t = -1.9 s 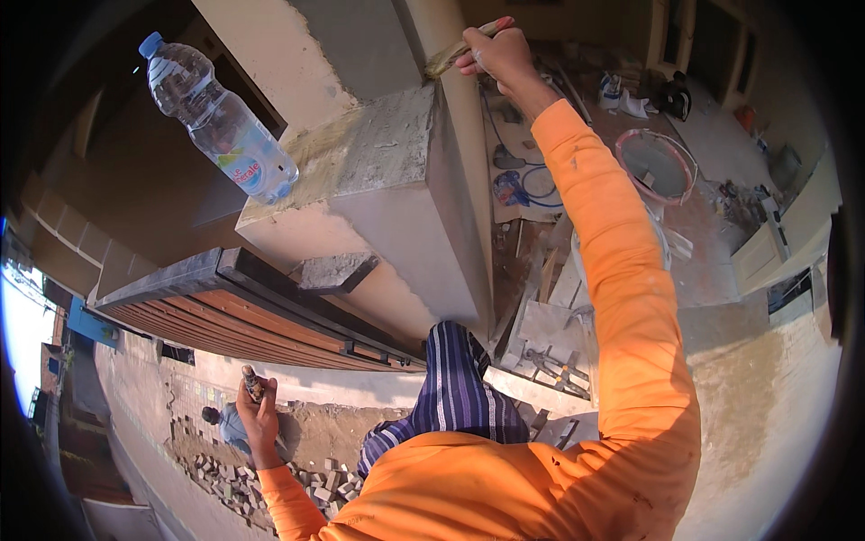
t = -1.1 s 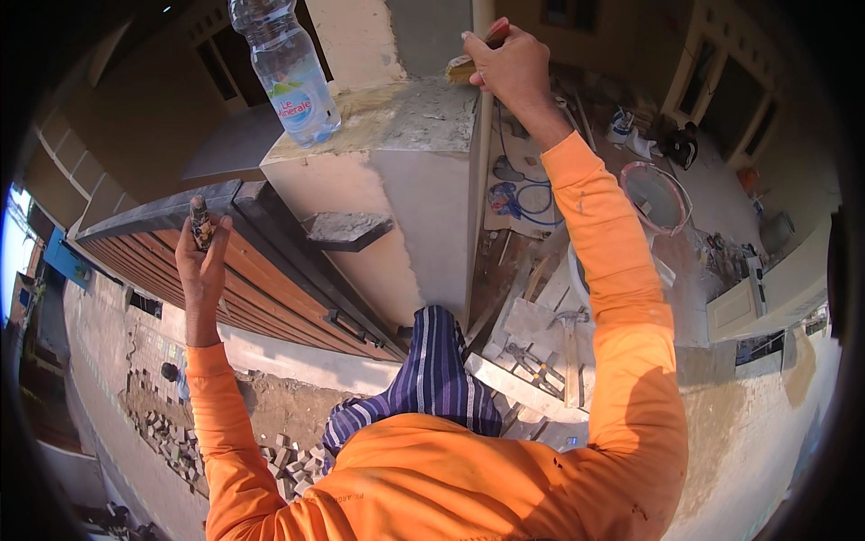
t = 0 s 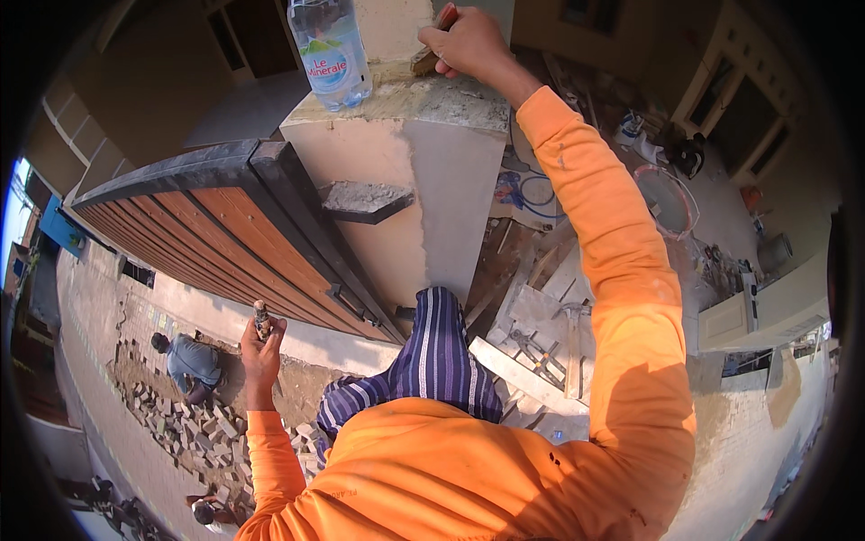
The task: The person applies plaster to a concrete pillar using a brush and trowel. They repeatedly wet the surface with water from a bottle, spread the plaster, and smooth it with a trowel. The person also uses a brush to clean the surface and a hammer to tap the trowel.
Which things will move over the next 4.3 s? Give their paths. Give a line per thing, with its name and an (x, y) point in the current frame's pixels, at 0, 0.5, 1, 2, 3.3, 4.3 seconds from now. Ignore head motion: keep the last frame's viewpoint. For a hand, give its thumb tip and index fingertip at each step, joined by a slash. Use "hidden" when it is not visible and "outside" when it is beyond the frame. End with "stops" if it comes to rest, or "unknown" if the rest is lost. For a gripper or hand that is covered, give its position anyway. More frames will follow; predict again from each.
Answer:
paintbrush with red-tipped wooden handle: (435, 41) (419, 50) (443, 62) (444, 64) (459, 35) (447, 57)
small cement-crusted pointed trowel: (262, 321) (281, 329) (284, 329) (273, 293) (280, 324) (274, 327)
left hand: (280, 323)/(274, 326) (296, 333)/(293, 332) (300, 333)/(295, 334) (291, 290)/(287, 292) (298, 323)/(293, 327) (292, 327)/(286, 332)
right hand: (428, 27)/(442, 46) (414, 30)/(428, 44) (458, 30)/(471, 53) (437, 79)/(454, 76) (445, 41)/(464, 42) (438, 49)/(453, 71)

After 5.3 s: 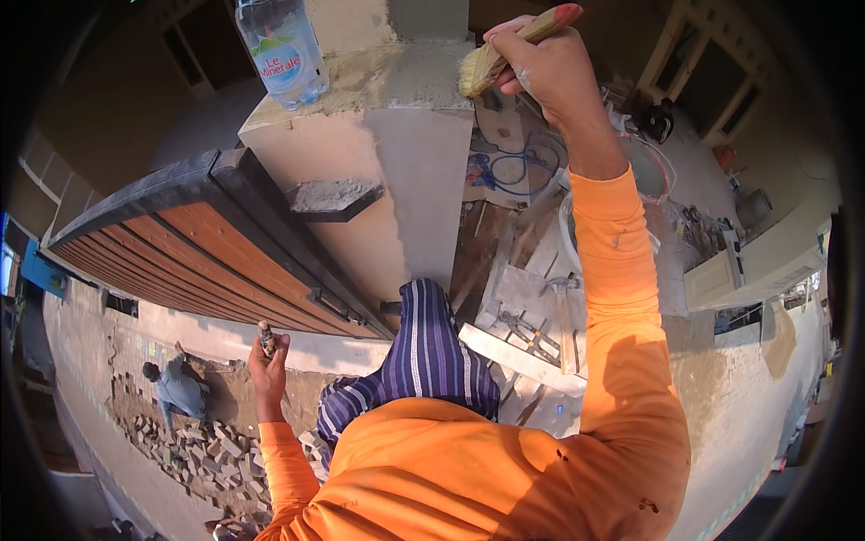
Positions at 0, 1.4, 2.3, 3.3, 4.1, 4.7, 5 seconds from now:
paintbrush with red-tipped wooden handle: (511, 49) (394, 11) (376, 19) (383, 5) (420, 3) (392, 14) (387, 17)
small cement-crusted pointed trowel: (266, 341) (274, 352) (254, 353) (261, 355) (273, 349) (286, 346) (289, 345)
left hand: (285, 339)/(279, 341) (291, 351)/(286, 354) (271, 352)/(267, 355) (277, 354)/(271, 359) (289, 350)/(283, 352) (302, 347)/(297, 350) (307, 348)/(300, 347)
right hand: (479, 46)/(468, 47) (389, 13)/(389, 9) (382, 30)/(389, 28) (373, 14)/(375, 10) (410, 6)/(410, 3) (383, 14)/(388, 10) (380, 18)/(387, 17)

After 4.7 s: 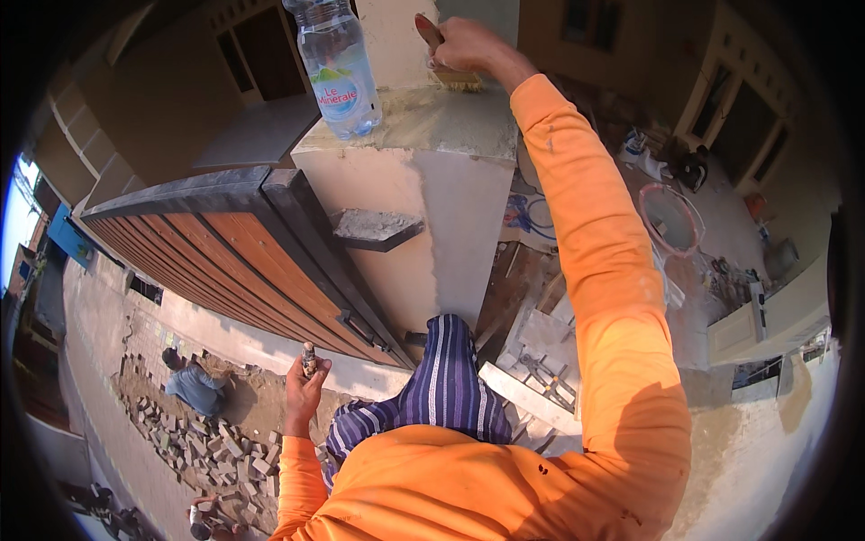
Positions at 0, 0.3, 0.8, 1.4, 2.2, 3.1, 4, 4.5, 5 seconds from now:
paintbrush with red-tipped wooden handle: (443, 54) (439, 58) (423, 73) (432, 81) (510, 77) (493, 98) (475, 88) (477, 63) (443, 74)
right hand: (435, 54)/(440, 50) (433, 59)/(439, 58) (412, 71)/(416, 73) (430, 77)/(433, 72) (502, 86)/(504, 77) (493, 82)/(482, 86) (458, 80)/(453, 85) (453, 66)/(455, 70) (426, 71)/(435, 82)

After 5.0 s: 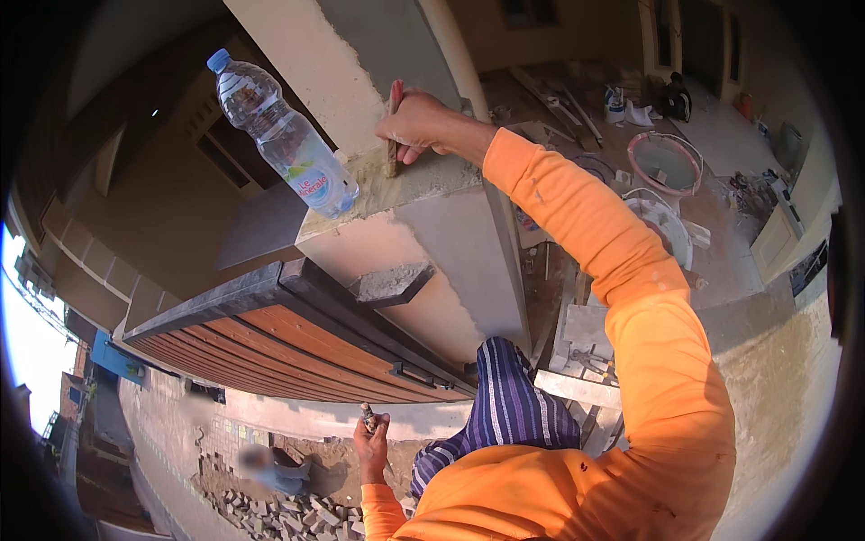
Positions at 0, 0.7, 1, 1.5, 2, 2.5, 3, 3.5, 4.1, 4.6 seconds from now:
paintbrush with red-tipped wooden handle: (393, 128) (490, 90) (491, 144) (505, 149) (528, 206) (512, 249) (670, 168) (672, 182) stops
small cement-crusted pointed trowel: (369, 421) (368, 419) (377, 411) (382, 409) (380, 409) (385, 407) (379, 410) (385, 391) (362, 382) (487, 364)
left hand: (385, 417)/(380, 420) (384, 416)/(379, 420) (393, 411)/(388, 415) (400, 408)/(394, 412) (397, 408)/(391, 412) (402, 407)/(397, 410) (395, 407)/(390, 412) (400, 395)/(397, 398) (350, 372)/(351, 358) (494, 376)/(484, 354)
right hand: (377, 133)/(390, 139) (481, 78)/(483, 88) (486, 131)/(480, 143) (487, 143)/(476, 149) (515, 204)/(499, 197) (501, 252)/(486, 248) (670, 158)/(665, 157) (682, 168)/(681, 167) (681, 173)/(681, 174) (540, 377)/(522, 332)

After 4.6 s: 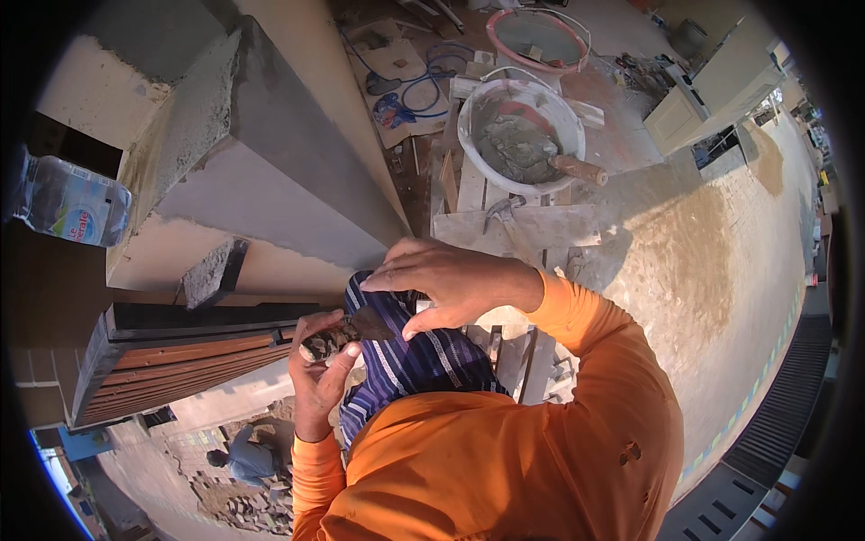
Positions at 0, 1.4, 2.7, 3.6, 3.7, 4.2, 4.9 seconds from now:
left hand: (356, 346)/(338, 320) (85, 313)/(80, 307) (85, 284)/(92, 294) (89, 307)/(95, 316) (90, 309)/(95, 321) (97, 320)/(93, 317) (104, 300)/(108, 312)
right hand: (410, 335)/(371, 287) (555, 38)/(561, 42) (549, 160)/(545, 155) (475, 300)/(482, 299) stops

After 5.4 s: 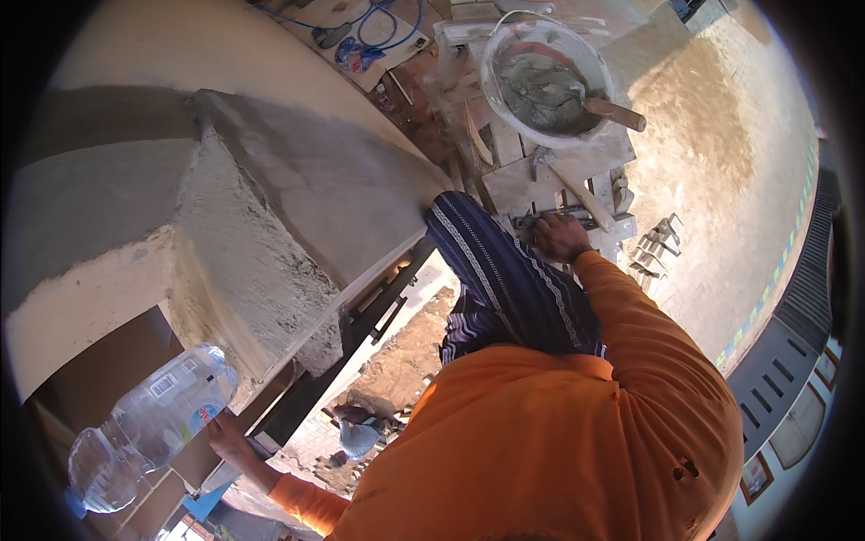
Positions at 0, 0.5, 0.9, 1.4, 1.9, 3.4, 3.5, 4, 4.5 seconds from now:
left hand: (214, 407)/(222, 411) (208, 402)/(214, 402) (201, 405)/(206, 403) (191, 402)/(199, 404) (191, 403)/(198, 404) (189, 405)/(195, 407) stops
right hand: (536, 235)/(540, 230) (543, 227)/(539, 216) (542, 228)/(537, 214) (560, 208)/(564, 192) (572, 181)/(575, 164) (569, 179)/(549, 149) (564, 179)/(547, 150) (564, 173)/(547, 150) (576, 188)/(562, 170)

